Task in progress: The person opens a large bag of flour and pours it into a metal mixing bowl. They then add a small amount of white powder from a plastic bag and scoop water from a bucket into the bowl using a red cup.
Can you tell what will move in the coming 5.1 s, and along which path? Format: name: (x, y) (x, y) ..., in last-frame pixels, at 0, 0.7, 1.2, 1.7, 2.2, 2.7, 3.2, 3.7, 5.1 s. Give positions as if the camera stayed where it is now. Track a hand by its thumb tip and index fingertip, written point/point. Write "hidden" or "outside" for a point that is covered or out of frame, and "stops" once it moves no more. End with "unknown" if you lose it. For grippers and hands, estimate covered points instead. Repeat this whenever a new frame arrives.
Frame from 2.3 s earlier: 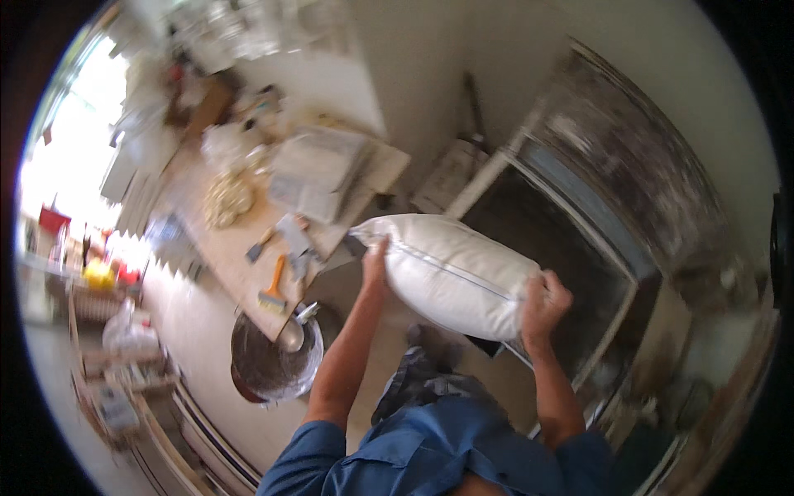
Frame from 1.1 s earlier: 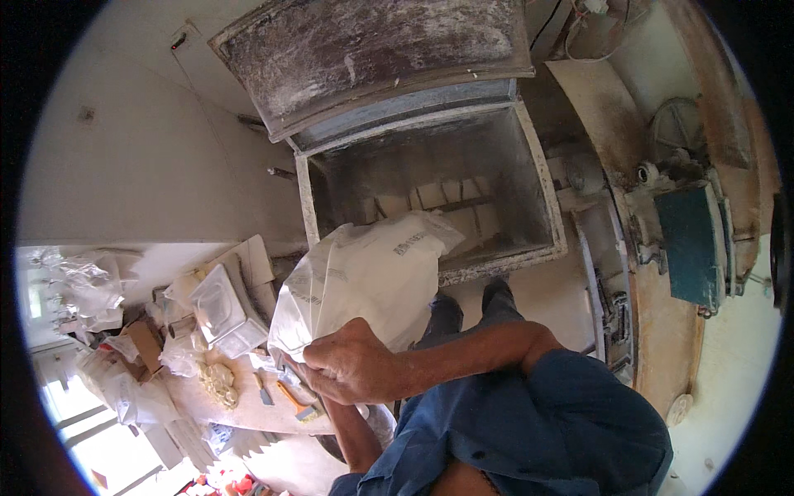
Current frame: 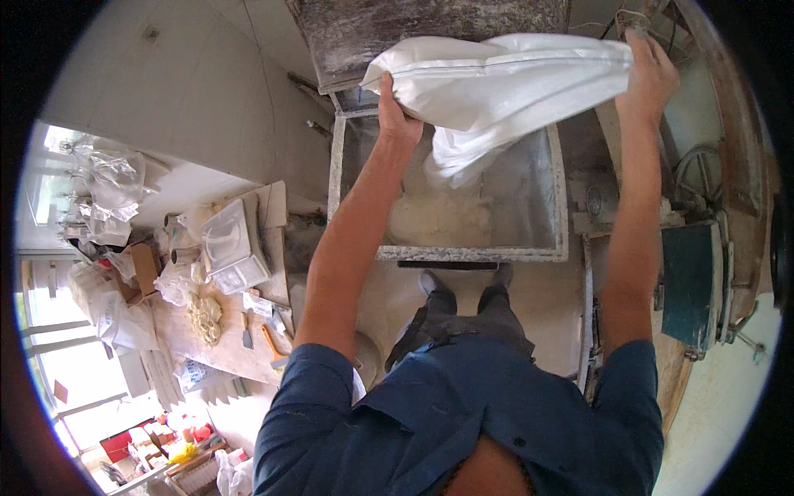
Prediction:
large white flour sack: (490, 89) (490, 112) (411, 172) (444, 183) (485, 236) (498, 213) (484, 259) (484, 274) (427, 195)
left hand: (382, 74)/(405, 67) (321, 37)/(334, 64) (243, 139)/(275, 135) (305, 179)/(282, 167) (371, 202)/(359, 199) (362, 191)/(357, 180) (423, 330)/(418, 306) (413, 280)/(399, 268) (389, 403)/(389, 400)
right hand: (633, 30)/(625, 29) (673, 40)/(676, 23) (610, 70)/(609, 38) (623, 50)/(626, 38) (613, 217)/(618, 196) (657, 133)/(656, 114) (594, 285)/(603, 275) (570, 243)/(569, 224) (436, 200)/(438, 188)

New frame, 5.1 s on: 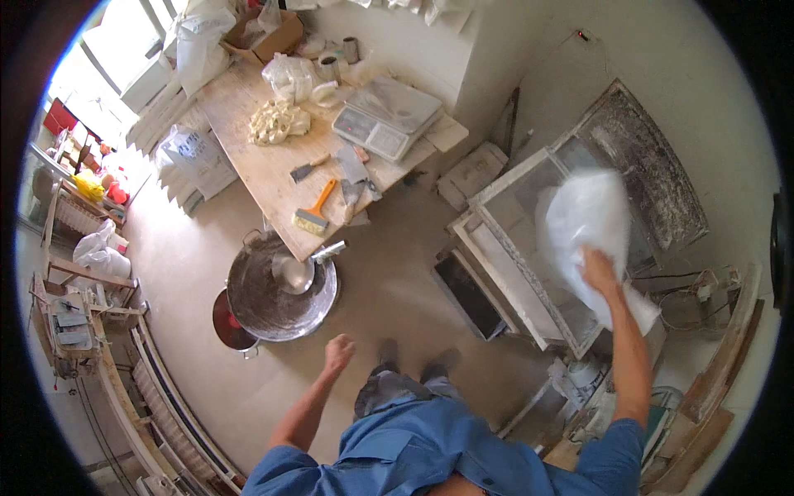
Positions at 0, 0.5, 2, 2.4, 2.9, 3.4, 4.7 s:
large white flour sack: (593, 238) (513, 278) (602, 260) (576, 249) (597, 242) (618, 249) (569, 269)
left hand: (353, 344)/(352, 344) (529, 287)/(546, 289) (558, 237)/(558, 257) (575, 254)/(582, 258) (559, 235)/(566, 242) (575, 245)/(574, 251) (517, 215)/(522, 216)
right hand: (595, 245)/(601, 241) (552, 281)/(560, 267) (637, 279)/(628, 283) (591, 274)/(588, 284) (646, 250)/(641, 262) (646, 286)/(652, 290) (598, 376)/(594, 382)

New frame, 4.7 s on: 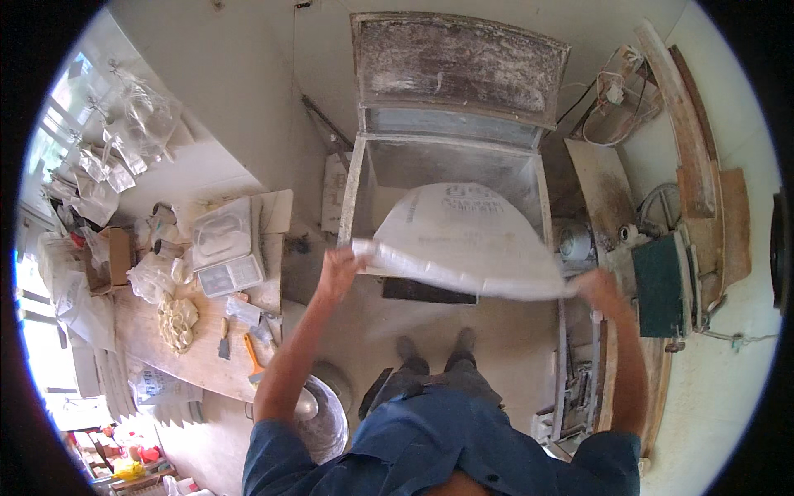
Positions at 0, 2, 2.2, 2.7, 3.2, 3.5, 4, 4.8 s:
large white flour sack: (462, 242) (419, 220) (419, 253) (428, 295) (429, 270) (427, 219) (403, 311) hidden
left hand: (368, 255)/(374, 248) (371, 281)/(378, 274) (393, 294)/(391, 288) (394, 310)/(394, 308) (389, 291)/(388, 284) (374, 247)/(374, 236) (335, 349)/(340, 347) (240, 319)/(236, 316)
right hand: (578, 287)/(580, 292) (492, 325)/(490, 326) (495, 332)/(499, 331) (451, 242)/(450, 231) (501, 241)/(502, 242) (475, 235)/(475, 234) (397, 314)/(395, 311) (346, 322)/(350, 320)

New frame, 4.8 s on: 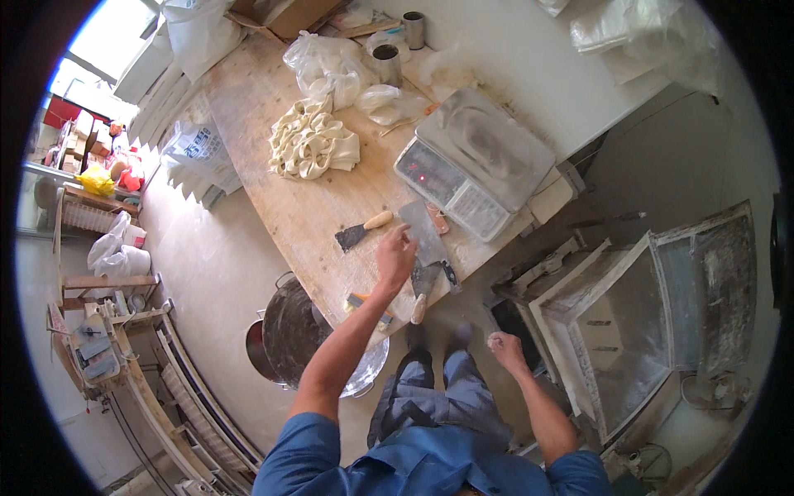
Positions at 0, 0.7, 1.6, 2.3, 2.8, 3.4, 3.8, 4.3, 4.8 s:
thin strip of dough: hidden hidden (415, 117) (415, 137) (639, 332) hidden hidden hidden hidden
left hand: (414, 239)/(410, 229) (401, 186)/(397, 187) (419, 127)/(418, 127) (414, 154)/(415, 159) (617, 328)/(615, 328) (590, 319)/(598, 316) (589, 320)/(597, 315) stops
right hand: (490, 340)/(491, 338) (510, 306)/(508, 303) (468, 309)/(466, 305) (472, 333)/(473, 334) (524, 382)/(522, 377) (618, 355)/(621, 350) (599, 350)/(601, 352) (570, 369)/(569, 366) (600, 326)/(603, 326)

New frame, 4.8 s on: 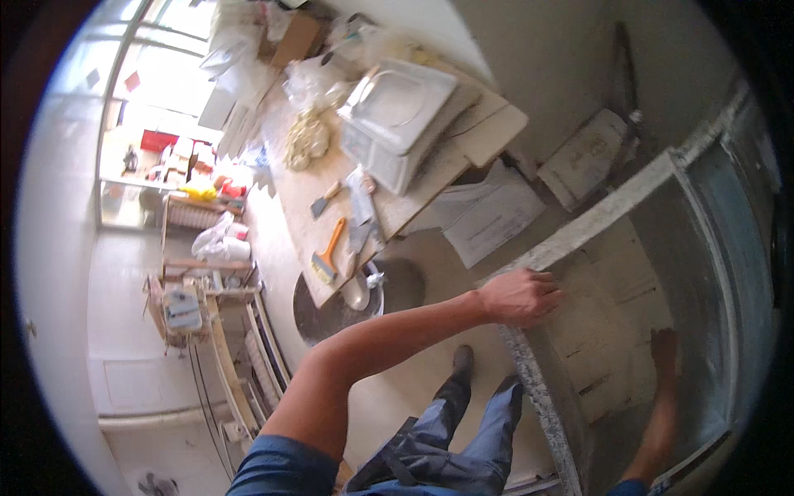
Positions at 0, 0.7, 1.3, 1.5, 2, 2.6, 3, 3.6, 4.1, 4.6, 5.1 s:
metal cleaver with black handle: (361, 198) (361, 198) (361, 198) (362, 200) (375, 264) (586, 339) (592, 372) (591, 357) (569, 341) (578, 347) (583, 372)
left hand: (548, 311)/(557, 296) (491, 311)/(497, 293) (372, 267)/(368, 243) (354, 260)/(350, 240) (344, 257)/(339, 237) (534, 279)/(552, 267) (530, 280)/(550, 266) stops
right hand: (654, 334)/(660, 334) (636, 375)/(640, 375) (392, 258)/(405, 247) (383, 233)/(392, 222) (402, 338)/(416, 316) (570, 369)/(572, 362) (575, 406)/(578, 403) (575, 377)/(584, 368) (570, 332)/(568, 338) (571, 377)/(576, 369) (580, 389)/(582, 375)

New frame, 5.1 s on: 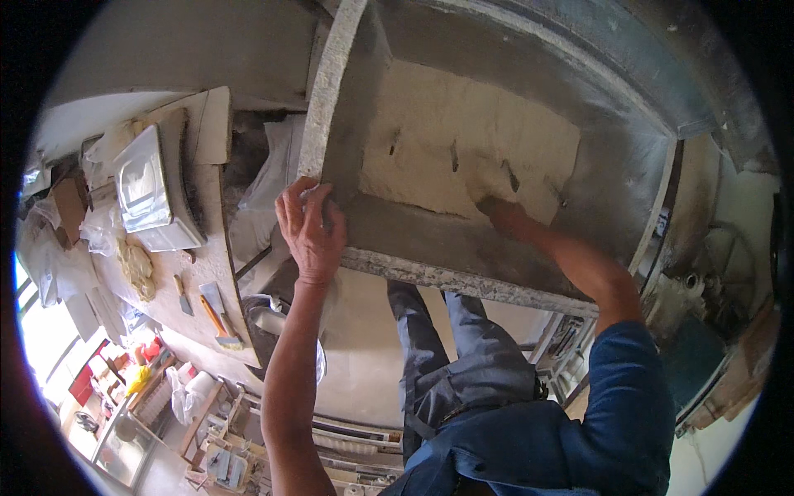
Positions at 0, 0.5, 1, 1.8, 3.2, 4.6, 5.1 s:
metal cleaver with black handle: (488, 205) (479, 174) (437, 201) (298, 295) (209, 292) stops
clear plastic bag of white powder: hidden hidden hidden (67, 247) (99, 177) (157, 444) (473, 320)
left hand: (327, 208)/(327, 186) (329, 211)/(328, 188) (343, 207)/(331, 190) (275, 370)/(260, 364) (248, 380)/(248, 376) (218, 355)/(234, 331) (448, 261)/(480, 256)
right hand: (498, 220)/(488, 209) (481, 199)/(482, 193) (526, 227)/(520, 221) (325, 346)/(301, 320) (106, 160)/(107, 158) (117, 404)/(114, 401) (555, 199)/(554, 176)

